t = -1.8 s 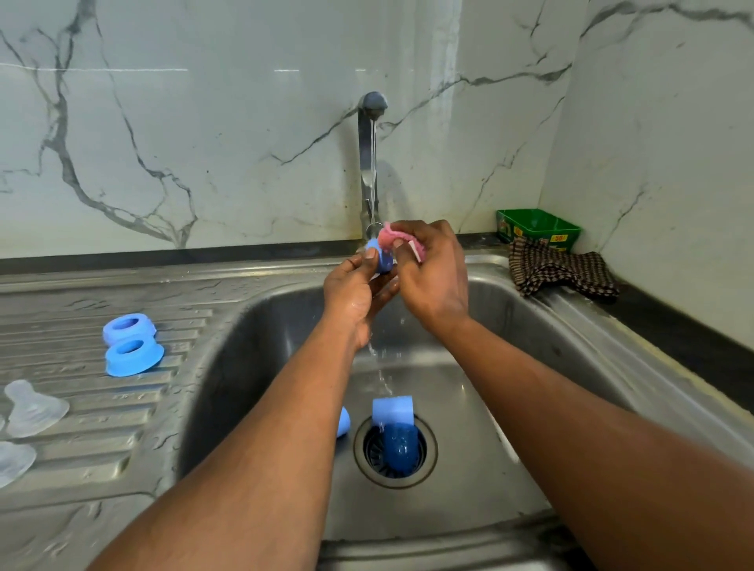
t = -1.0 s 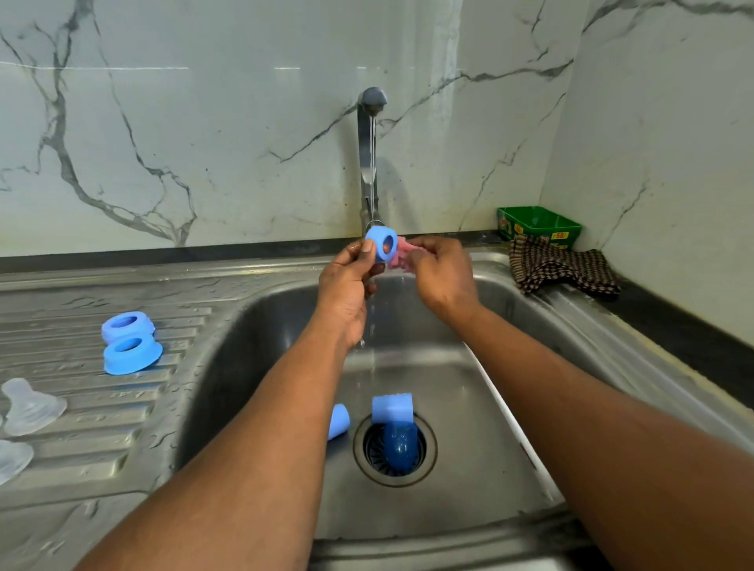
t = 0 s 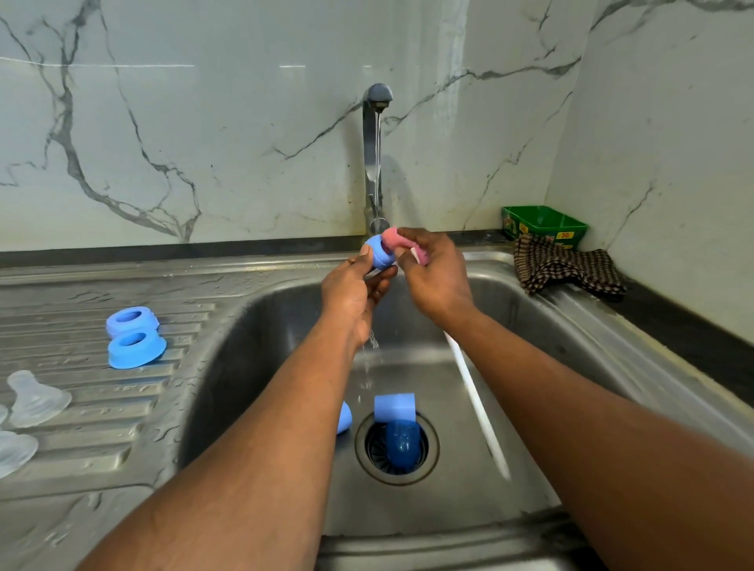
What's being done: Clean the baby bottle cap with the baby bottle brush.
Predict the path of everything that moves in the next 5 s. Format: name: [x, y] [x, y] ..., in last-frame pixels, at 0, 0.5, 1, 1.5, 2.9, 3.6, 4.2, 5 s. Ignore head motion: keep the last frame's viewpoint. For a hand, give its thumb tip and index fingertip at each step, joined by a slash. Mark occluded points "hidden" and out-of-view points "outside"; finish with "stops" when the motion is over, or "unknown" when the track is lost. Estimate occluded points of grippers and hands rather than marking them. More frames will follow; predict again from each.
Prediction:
bottle brush with pink sponge head and white handle: [403, 244] [392, 257] [404, 268] [401, 250] [369, 283] [410, 246] [410, 252] [403, 245]
blue bottle screw ring cap: [378, 252] [368, 256] [377, 262] [371, 264] [359, 269] [384, 259] [388, 260] [377, 260]
left hand: [370, 251]/[379, 252] [364, 250]/[374, 253] [375, 258]/[379, 258] [393, 268]/[368, 258] [349, 236]/[366, 268] [375, 239]/[391, 255] [379, 247]/[396, 252] [362, 244]/[383, 253]
right hand: [393, 249]/[388, 233] [385, 267]/[375, 243] [391, 268]/[386, 255] [398, 255]/[402, 248] [367, 289]/[359, 293] [393, 246]/[392, 240] [404, 260]/[397, 244] [388, 250]/[383, 243]

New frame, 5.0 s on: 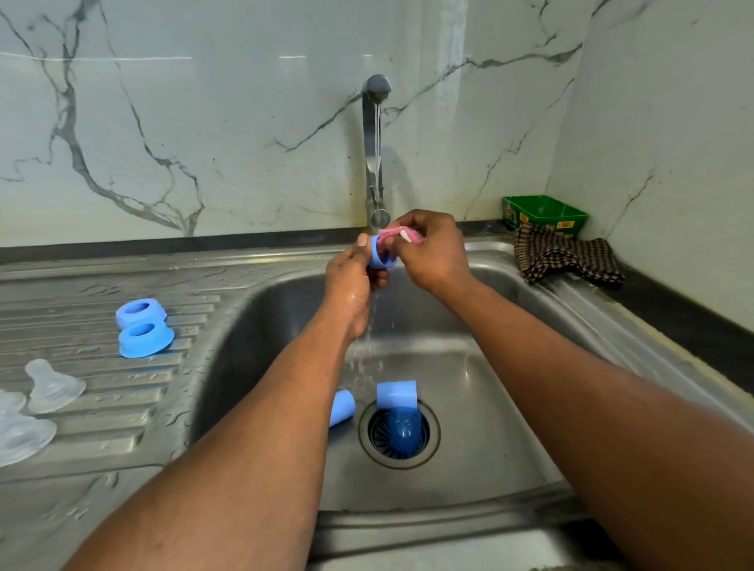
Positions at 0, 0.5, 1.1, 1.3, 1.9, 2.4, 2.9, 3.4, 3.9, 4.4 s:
bottle brush with pink sponge head and white handle: [403, 235] [404, 242] [386, 262] [393, 244] [393, 254] [412, 256] [416, 266] [407, 267] [408, 267] [340, 295]
blue bottle screw ring cap: [378, 251] [386, 251] [370, 262] [368, 259] [373, 257] [382, 264] [369, 256] [377, 255] [371, 265] [296, 279]
left hand: [363, 236]/[384, 244] [372, 236]/[395, 248] [358, 248]/[381, 255] [352, 249]/[374, 251] [364, 243]/[373, 249] [386, 243]/[383, 272] [354, 253]/[375, 265] [403, 261]/[388, 262] [401, 268]/[360, 257] [324, 301]/[302, 275]
right hand: [388, 241]/[384, 234] [401, 252]/[395, 237] [377, 266]/[369, 263] [387, 245]/[385, 246] [386, 259]/[376, 263] [414, 259]/[407, 254] [406, 268]/[402, 267] [410, 270]/[404, 271] [405, 274]/[401, 270] [340, 300]/[338, 287]

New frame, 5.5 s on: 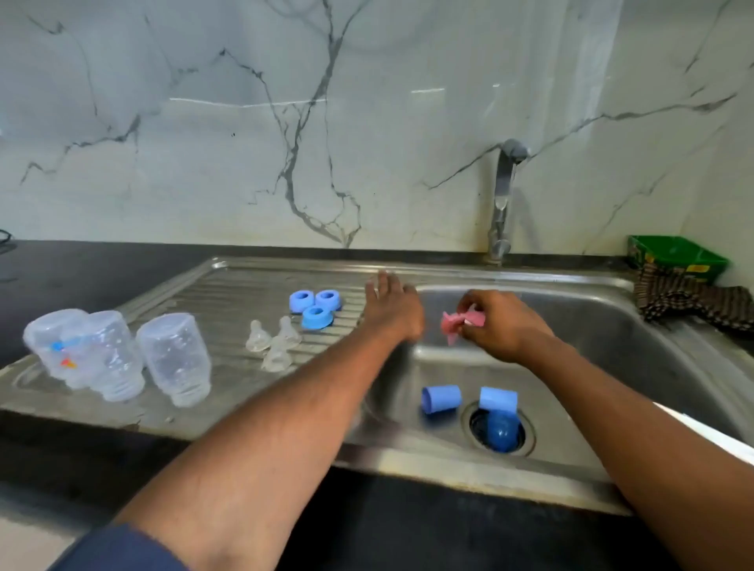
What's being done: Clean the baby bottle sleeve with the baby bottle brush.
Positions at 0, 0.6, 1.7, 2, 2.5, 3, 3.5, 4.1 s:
bottle brush with pink sponge head and white handle: [462, 320] [505, 355] [510, 336] [534, 308] [535, 298] [537, 282] [536, 282] [534, 290]
light blue cylindrical bottle sleeve: [442, 399] [441, 403] [472, 331] [487, 301] [500, 291] [502, 279] [490, 293] [494, 300]
left hand: [410, 311]/[401, 284] [459, 411]/[436, 389] [481, 332]/[477, 315] [494, 305]/[490, 286] [507, 291]/[499, 273] [495, 274]/[500, 280] [491, 283]/[506, 294] [488, 299]/[500, 298]
right hand: [456, 329]/[458, 317] [516, 375]/[507, 345] [513, 344]/[517, 316] [533, 310]/[544, 300] [541, 301]/[545, 288] [544, 292]/[549, 272] [543, 292]/[548, 270] [535, 297]/[544, 279]

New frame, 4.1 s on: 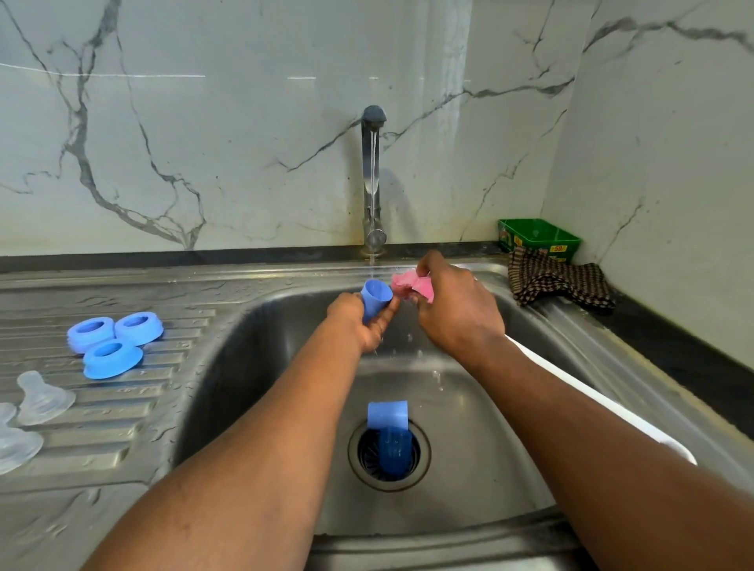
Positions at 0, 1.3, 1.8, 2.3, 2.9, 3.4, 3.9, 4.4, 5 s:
bottle brush with pink sponge head and white handle: [412, 285] [418, 281] [397, 299] [389, 276] [360, 285] [354, 281] [355, 295] [358, 297] [357, 288]
light blue cylindrical bottle sleeve: [375, 299] [394, 275] [362, 283] [374, 272] [335, 271] [336, 261] [331, 289] [337, 294] [336, 271]
left hand: [366, 299]/[380, 295] [394, 268]/[403, 277] [394, 279]/[368, 279] [370, 250]/[375, 270] [323, 250]/[326, 262] [317, 252]/[308, 248] [312, 270]/[316, 282] [322, 280]/[300, 286] [330, 268]/[313, 256]
right hand: [414, 293]/[421, 271] [413, 290]/[424, 275] [414, 335]/[435, 300] [432, 286]/[440, 292] [400, 305]/[417, 324] [393, 308]/[399, 335] [395, 309]/[417, 328] [394, 301]/[420, 303] [394, 305]/[405, 332]

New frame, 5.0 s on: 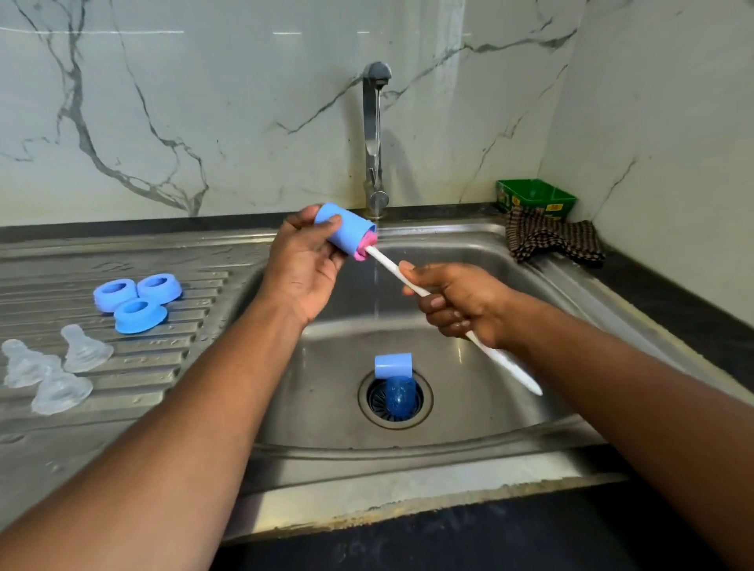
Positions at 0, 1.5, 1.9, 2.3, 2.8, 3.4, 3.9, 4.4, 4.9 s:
bottle brush with pink sponge head and white handle: [366, 245] [387, 242] [394, 240] [391, 235] [384, 244] [404, 240] [392, 226] [396, 246] [375, 224]
light blue cylindrical bottle sleeve: [345, 230] [369, 233] [377, 235] [373, 221] [346, 234] [384, 232] [377, 210] [366, 239] [358, 241]
left hand: [339, 227]/[323, 215] [358, 228]/[362, 228] [373, 217]/[373, 235] [368, 212]/[367, 213] [344, 217]/[343, 231] [386, 216]/[387, 230] [368, 211]/[372, 208] [364, 228]/[358, 236] [353, 224]/[374, 220]
right hand: [401, 260]/[411, 284] [413, 248]/[428, 270] [420, 252]/[439, 258] [421, 244]/[419, 268] [432, 257]/[439, 248] [422, 248]/[435, 265] [413, 244]/[415, 257] [422, 250]/[429, 249] [416, 241]/[417, 259]

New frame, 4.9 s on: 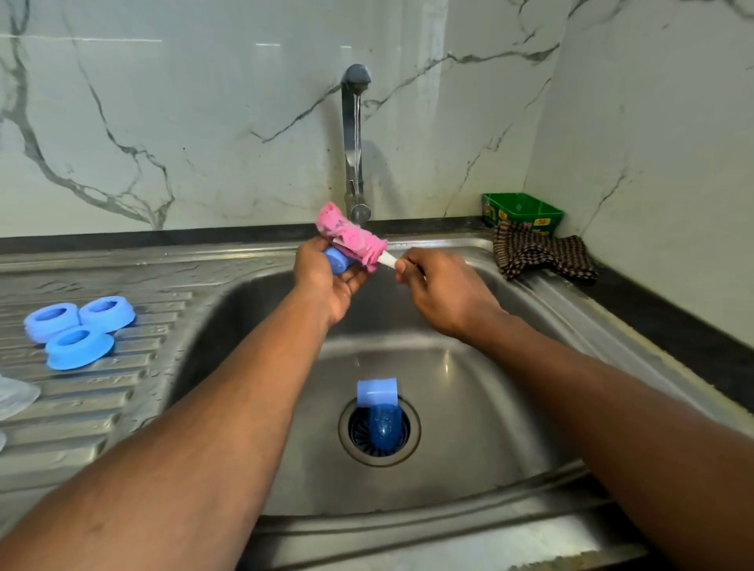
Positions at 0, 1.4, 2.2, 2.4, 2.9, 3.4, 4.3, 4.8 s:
bottle brush with pink sponge head and white handle: [356, 240] [354, 230] [350, 256] [360, 257] [343, 257] [345, 245] [390, 216] [378, 217]
light blue cylindrical bottle sleeve: [338, 258] [331, 262] [340, 282] [349, 286] [345, 243] [354, 250] [353, 254] [373, 267]
left hand: [332, 240]/[355, 236] [330, 233]/[358, 249] [340, 242]/[369, 253] [351, 242]/[384, 256] [331, 241]/[351, 260] [337, 235]/[356, 262] [352, 231]/[376, 254] [369, 249]/[389, 249]
right hand: [400, 259]/[402, 277] [397, 258]/[418, 295] [404, 276]/[365, 237] [361, 279]/[364, 242] [350, 291]/[310, 248] [356, 274]/[317, 221] [394, 239]/[373, 197] [391, 240]/[370, 196]

